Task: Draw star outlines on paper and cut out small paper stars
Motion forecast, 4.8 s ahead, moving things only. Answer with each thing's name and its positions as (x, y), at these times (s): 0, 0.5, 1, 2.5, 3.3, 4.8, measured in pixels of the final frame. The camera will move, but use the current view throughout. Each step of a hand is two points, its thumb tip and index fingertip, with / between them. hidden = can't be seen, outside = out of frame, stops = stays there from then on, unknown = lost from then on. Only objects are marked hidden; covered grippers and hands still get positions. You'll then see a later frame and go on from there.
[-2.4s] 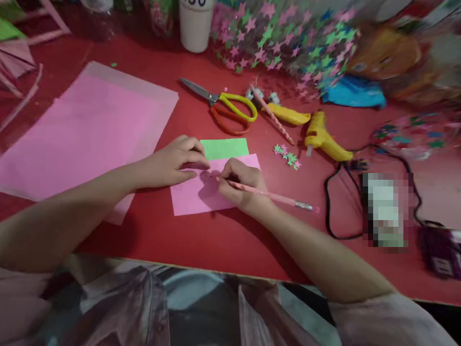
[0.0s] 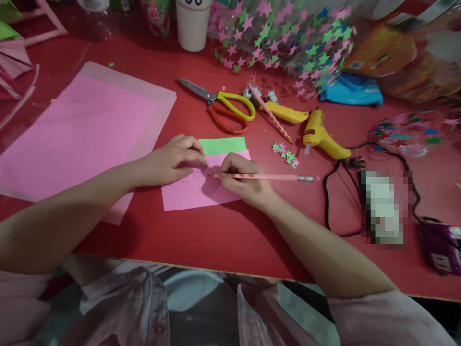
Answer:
pink pencil with eraser: (267, 177) (266, 177) (270, 175) (263, 186) (269, 185) (270, 187)

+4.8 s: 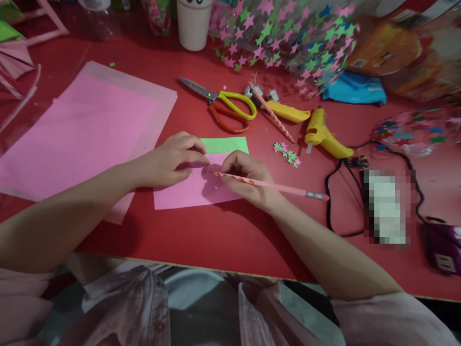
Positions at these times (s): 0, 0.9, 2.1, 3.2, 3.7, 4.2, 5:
pink pencil with eraser: (272, 186) (271, 171) (278, 168) (267, 180) (274, 180) (274, 180) (270, 184)
right hand: (223, 176)/(228, 175) (224, 169)/(229, 173) (231, 171)/(238, 173) (221, 174)/(227, 177) (227, 172)/(234, 174) (227, 172)/(234, 174) (224, 178)/(228, 182)

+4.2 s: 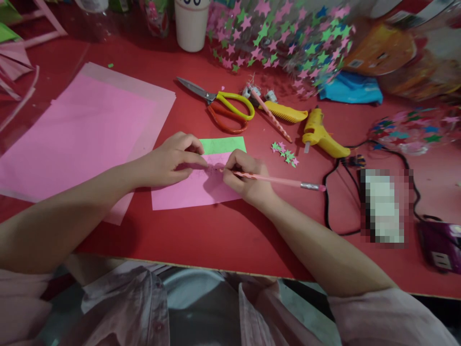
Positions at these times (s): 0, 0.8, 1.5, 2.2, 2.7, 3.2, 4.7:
right hand: (226, 172)/(233, 174) (222, 178)/(227, 182) (227, 173)/(229, 174) (225, 171)/(230, 173) (224, 168)/(230, 171) (229, 171)/(236, 172) (221, 174)/(228, 175)

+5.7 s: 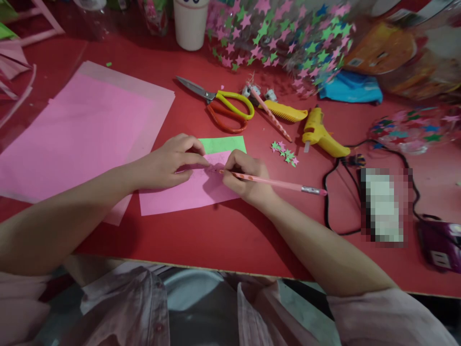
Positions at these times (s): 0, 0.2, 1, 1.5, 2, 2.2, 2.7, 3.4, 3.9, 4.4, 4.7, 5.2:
pink pencil with eraser: (272, 183) (270, 184) (283, 165) (275, 168) (275, 168) (274, 168) (277, 165) (280, 165) (270, 177) (273, 179) (277, 176) (277, 178)
small pink paper sheet: (189, 182) (190, 182) (188, 182) (180, 184) stops
right hand: (225, 173)/(234, 175) (224, 176)/(231, 177) (233, 155)/(237, 163) (228, 172)/(233, 174) (226, 168)/(233, 170) (226, 165)/(233, 168) (230, 167)/(238, 169) (231, 170)/(236, 171) (223, 172)/(229, 174) (226, 170)/(233, 172) stops

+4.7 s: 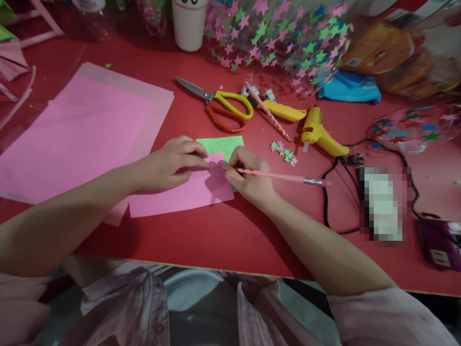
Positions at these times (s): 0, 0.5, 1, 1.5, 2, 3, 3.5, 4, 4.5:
pink pencil with eraser: (276, 176) (276, 177) (272, 184) (259, 197) (252, 185) (251, 185) (249, 186) (247, 186) (257, 186)
small pink paper sheet: (180, 184) (180, 184) (180, 184) (180, 183) (217, 166) (230, 165) stops
left hand: (192, 170)/(212, 171) (191, 170)/(211, 171) (192, 170)/(208, 173) (192, 166)/(211, 166) (191, 157)/(205, 154) (194, 171)/(210, 163) stops
right hand: (228, 168)/(235, 170) (228, 170)/(235, 172) (225, 176)/(230, 177) (225, 169)/(214, 167) (235, 153)/(231, 160) (210, 185)/(212, 187) (209, 184)/(212, 187) (209, 180)/(212, 183) (214, 185)/(217, 186)

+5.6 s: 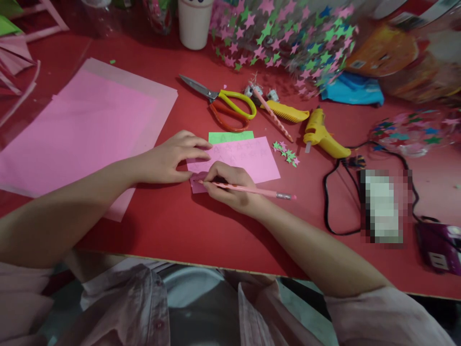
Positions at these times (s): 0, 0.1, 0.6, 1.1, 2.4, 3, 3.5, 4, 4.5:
pink pencil with eraser: (249, 189) (249, 190) (255, 192) (258, 193) (269, 190) (262, 185) (263, 183) (268, 181) (271, 180)
right hand: (208, 185)/(211, 187) (207, 183)/(210, 187) (213, 184)/(216, 185) (215, 183)/(219, 185) (221, 178)/(224, 178) (218, 183)/(221, 186) (219, 175)/(225, 177) (221, 178)/(228, 179) (224, 180)/(228, 182)

